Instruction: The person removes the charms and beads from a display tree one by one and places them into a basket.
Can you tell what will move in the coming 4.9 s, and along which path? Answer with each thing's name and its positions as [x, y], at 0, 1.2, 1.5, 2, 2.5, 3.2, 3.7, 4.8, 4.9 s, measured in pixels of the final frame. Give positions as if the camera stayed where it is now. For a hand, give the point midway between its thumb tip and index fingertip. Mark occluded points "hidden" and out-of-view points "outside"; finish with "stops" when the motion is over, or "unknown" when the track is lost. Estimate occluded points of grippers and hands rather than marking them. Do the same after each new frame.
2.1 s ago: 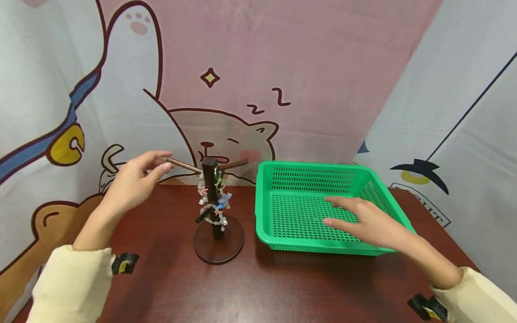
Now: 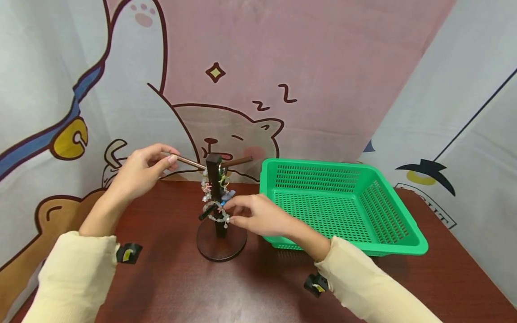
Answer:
clear gray bead bracelet: [217, 213] [216, 214] [215, 213] [211, 215] [207, 219] [206, 224] [204, 232] [268, 212] [275, 214]
right hand: [233, 217] [224, 216] [224, 217] [223, 220] [219, 224] [219, 230] [219, 234] [283, 216] [290, 216]

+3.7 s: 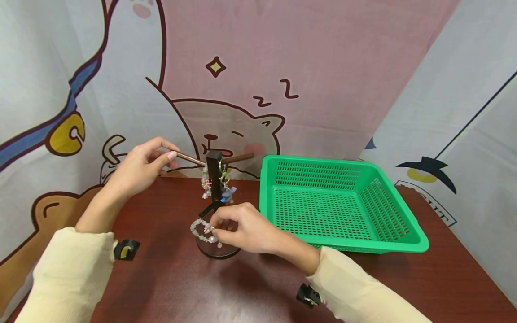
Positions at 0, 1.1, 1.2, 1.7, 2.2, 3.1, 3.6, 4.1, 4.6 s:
clear gray bead bracelet: [204, 231] [269, 211] [276, 212] [291, 222] [293, 223] [296, 226] stops
right hand: [219, 233] [285, 214] [291, 214] [305, 223] [303, 223] [278, 204] [256, 198] [244, 187] [234, 180]

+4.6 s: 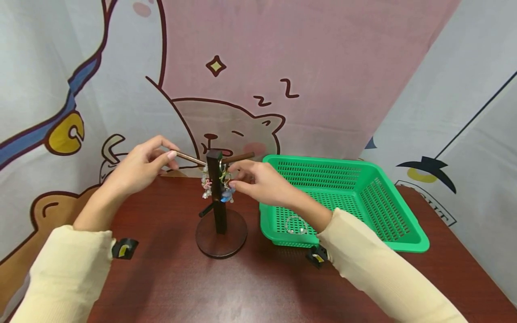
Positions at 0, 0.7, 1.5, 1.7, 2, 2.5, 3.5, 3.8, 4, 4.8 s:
gold keyring with blue charm: [226, 184] [228, 184] [234, 181] [240, 179] [244, 178] [249, 177] [262, 181] [270, 184] [274, 185] [306, 205]
right hand: [234, 180] [237, 184] [246, 183] [250, 181] [255, 181] [262, 180] [277, 178] [281, 180] [287, 181] [319, 201]

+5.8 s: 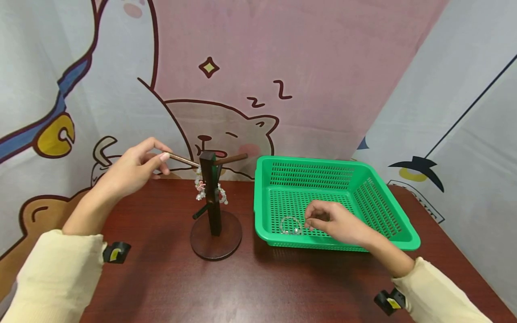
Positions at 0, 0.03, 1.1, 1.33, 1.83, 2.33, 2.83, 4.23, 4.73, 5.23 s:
left hand: [175, 154] [175, 154] [175, 154] [175, 154] [175, 154] [175, 153] [177, 154] [206, 217] stops
right hand: [313, 223] [313, 223] [289, 200] [279, 195] [259, 181] [246, 162] [245, 161] [247, 162] [248, 164] [255, 175]

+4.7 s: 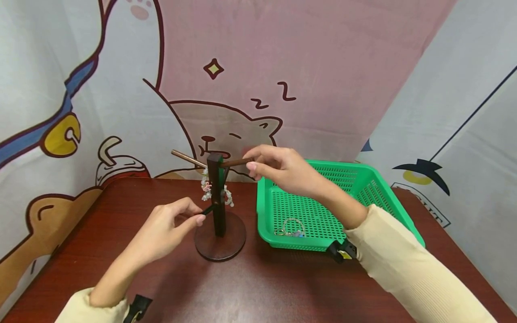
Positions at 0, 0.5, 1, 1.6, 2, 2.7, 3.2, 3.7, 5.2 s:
left hand: [209, 220] [209, 220] [200, 214] [191, 200] [192, 196] stops
right hand: [252, 165] [259, 176] [262, 183] [264, 198] [256, 212] [239, 213] [232, 212] [229, 213] [235, 212]

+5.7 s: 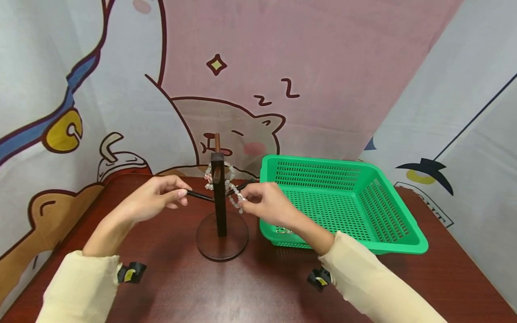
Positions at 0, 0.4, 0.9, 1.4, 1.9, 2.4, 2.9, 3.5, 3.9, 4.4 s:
pale pink and white bead bracelet: [236, 196] [242, 193] [251, 187] [257, 184] [269, 184] [286, 199] [297, 219] [297, 231] stops
right hand: [245, 206] [251, 202] [261, 197] [268, 194] [281, 194] [300, 206] [309, 224] [310, 228] [306, 223] [292, 210]

